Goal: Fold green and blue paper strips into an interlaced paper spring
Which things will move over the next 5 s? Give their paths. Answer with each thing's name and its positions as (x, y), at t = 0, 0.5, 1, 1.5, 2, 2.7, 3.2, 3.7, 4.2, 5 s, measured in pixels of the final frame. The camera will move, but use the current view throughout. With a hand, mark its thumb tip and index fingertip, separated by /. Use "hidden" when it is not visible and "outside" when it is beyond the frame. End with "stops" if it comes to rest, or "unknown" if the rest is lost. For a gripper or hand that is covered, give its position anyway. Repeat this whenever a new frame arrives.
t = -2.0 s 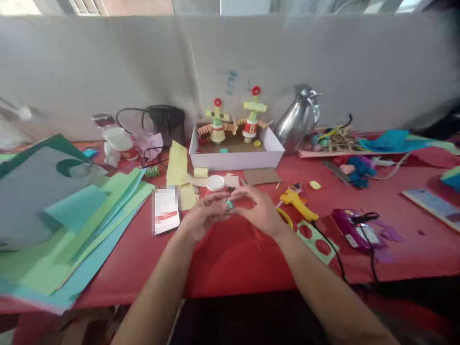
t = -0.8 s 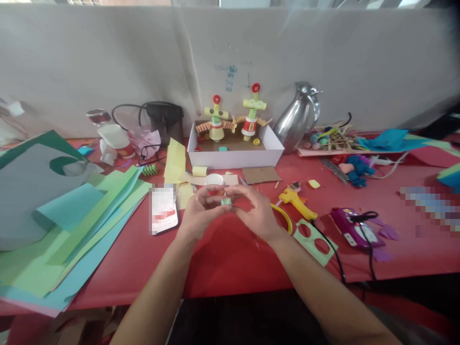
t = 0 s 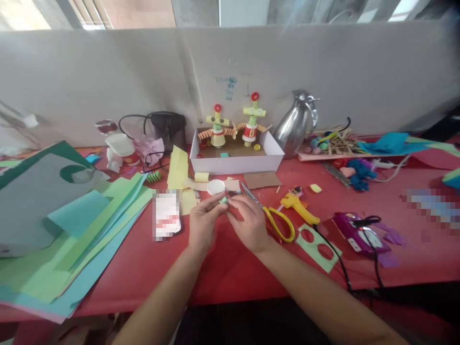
green and blue paper spring: (224, 200) (226, 203) (228, 205) (228, 201) (228, 204) (224, 205) (227, 208) (234, 217) (228, 209) (221, 202)
left hand: (228, 204)/(224, 193) (230, 207)/(224, 199) (226, 205)/(224, 201) (226, 203)/(227, 195) (231, 208)/(229, 192) (223, 204)/(225, 190) (226, 207)/(229, 194) (234, 217)/(237, 198) (228, 210)/(229, 195) (219, 200)/(222, 194)
right hand: (228, 209)/(225, 201) (230, 207)/(229, 203) (226, 210)/(228, 205) (231, 206)/(231, 201) (229, 210)/(229, 196) (255, 192)/(255, 201) (241, 204)/(241, 206) (223, 223)/(219, 213) (231, 216)/(234, 184) (259, 183)/(234, 194)

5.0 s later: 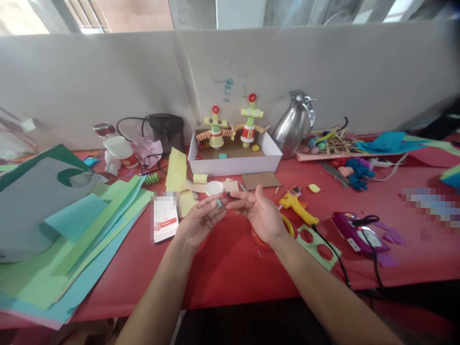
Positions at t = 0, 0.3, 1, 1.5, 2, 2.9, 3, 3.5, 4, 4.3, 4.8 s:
scissors with red and yellow handles: (267, 216) (267, 216) (267, 216) (267, 216) (267, 216) (261, 211) (262, 213) (257, 227) (255, 230) stops
left hand: (218, 202)/(220, 196) (220, 203)/(222, 195) (225, 201)/(231, 195) (224, 204)/(225, 201) (224, 210)/(225, 200) (220, 205)/(219, 203) (219, 205)/(218, 203) (217, 204)/(214, 201) stops
right hand: (257, 184)/(232, 196) (243, 197)/(238, 205) (231, 207)/(228, 203) (228, 208)/(229, 207) (229, 208)/(232, 204) (274, 231)/(268, 219) (272, 230)/(267, 216) (260, 253)/(262, 218) (261, 250)/(261, 222) (261, 251)/(258, 223) (260, 253)/(258, 226)

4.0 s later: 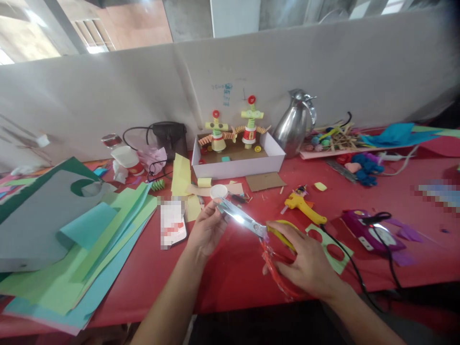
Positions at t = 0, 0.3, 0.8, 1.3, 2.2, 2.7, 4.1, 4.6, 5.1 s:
green and blue paper spring: (221, 208) (221, 208) (220, 209) (225, 205) (236, 203) (235, 204) (238, 202) (236, 199) (240, 197)
scissors with red and yellow handles: (262, 232) (261, 233) (261, 236) (268, 217) (281, 220) stops
left hand: (224, 209)/(220, 206) (223, 209)/(220, 205) (223, 209)/(220, 204) (225, 208)/(223, 201) (232, 212)/(229, 194) (232, 209)/(229, 199) (231, 207)/(230, 205) (224, 204)/(222, 200) (225, 206)/(220, 196)
right hand: (269, 252)/(267, 224) (268, 253)/(264, 225) (268, 255)/(264, 228) (273, 229)/(274, 216) (242, 209)/(240, 199) (241, 211)/(242, 201) (242, 206)/(240, 199) (248, 200)/(246, 194) (249, 201)/(248, 191)

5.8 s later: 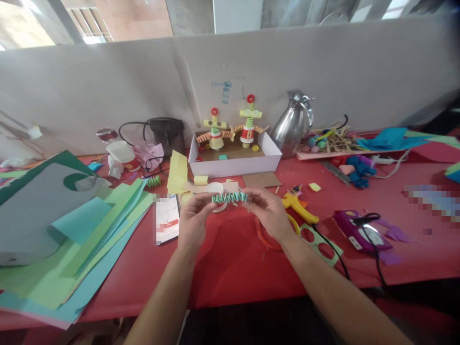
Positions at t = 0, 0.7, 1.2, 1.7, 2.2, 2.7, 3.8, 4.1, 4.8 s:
green and blue paper spring: (230, 197) (231, 204) (229, 199) (229, 201) (229, 203) (229, 200) (233, 210) (235, 210) (238, 207)
scissors with red and yellow handles: (270, 220) (270, 220) (270, 220) (270, 220) (270, 220) (270, 220) (268, 212) (268, 211) (271, 214)
left hand: (217, 203)/(213, 195) (228, 208)/(227, 200) (219, 203)/(217, 193) (222, 206)/(216, 191) (227, 208)/(223, 196) (227, 208)/(222, 193) (233, 219)/(231, 207) (230, 217)/(230, 206) (235, 213)/(234, 204)
right hand: (243, 204)/(242, 193) (235, 208)/(233, 200) (239, 205)/(239, 195) (239, 205)/(239, 193) (234, 209)/(234, 200) (238, 205)/(238, 196) (275, 230)/(272, 218) (277, 227)/(274, 219) (282, 208)/(278, 205)

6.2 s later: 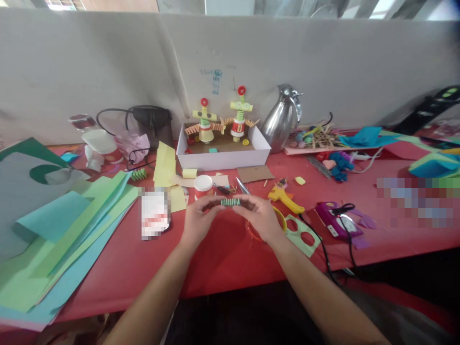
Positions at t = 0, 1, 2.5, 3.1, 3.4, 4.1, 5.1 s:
green and blue paper spring: (230, 202) (229, 205) (229, 207) (227, 213) (226, 215) (228, 215) (226, 210)
left hand: (225, 206)/(224, 199) (226, 208)/(224, 200) (229, 211)/(229, 203) (228, 217)/(228, 207) (229, 218)/(228, 202) (230, 216)/(228, 204) (228, 211)/(229, 202)
right hand: (233, 208)/(232, 198) (230, 211)/(226, 199) (231, 210)/(228, 202) (235, 214)/(225, 205) (231, 217)/(220, 208) (230, 215)/(221, 211) (227, 216)/(222, 198)

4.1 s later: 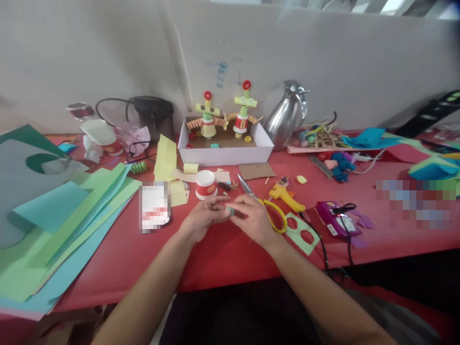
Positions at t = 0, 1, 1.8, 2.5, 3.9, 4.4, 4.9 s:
green and blue paper spring: (230, 210) (229, 205) (230, 204) (214, 208) stops
scissors with red and yellow handles: (259, 202) (259, 202) (259, 202) (253, 201) (255, 202) (267, 216) (267, 216)
pale pink paper strip: (218, 177) (218, 177) (218, 177) hidden (144, 146) (233, 177) (236, 176)
left hand: (232, 211)/(230, 199) (230, 206)/(230, 198) (230, 206)/(230, 197) (217, 208)/(217, 203) (137, 154)/(128, 149) (229, 182)/(220, 185) (224, 187)/(215, 185)
right hand: (231, 211)/(223, 206) (228, 211)/(225, 193) (231, 210)/(227, 192) (256, 215)/(250, 210) (261, 217)/(256, 205) (257, 182)/(246, 178) (246, 171)/(243, 181)

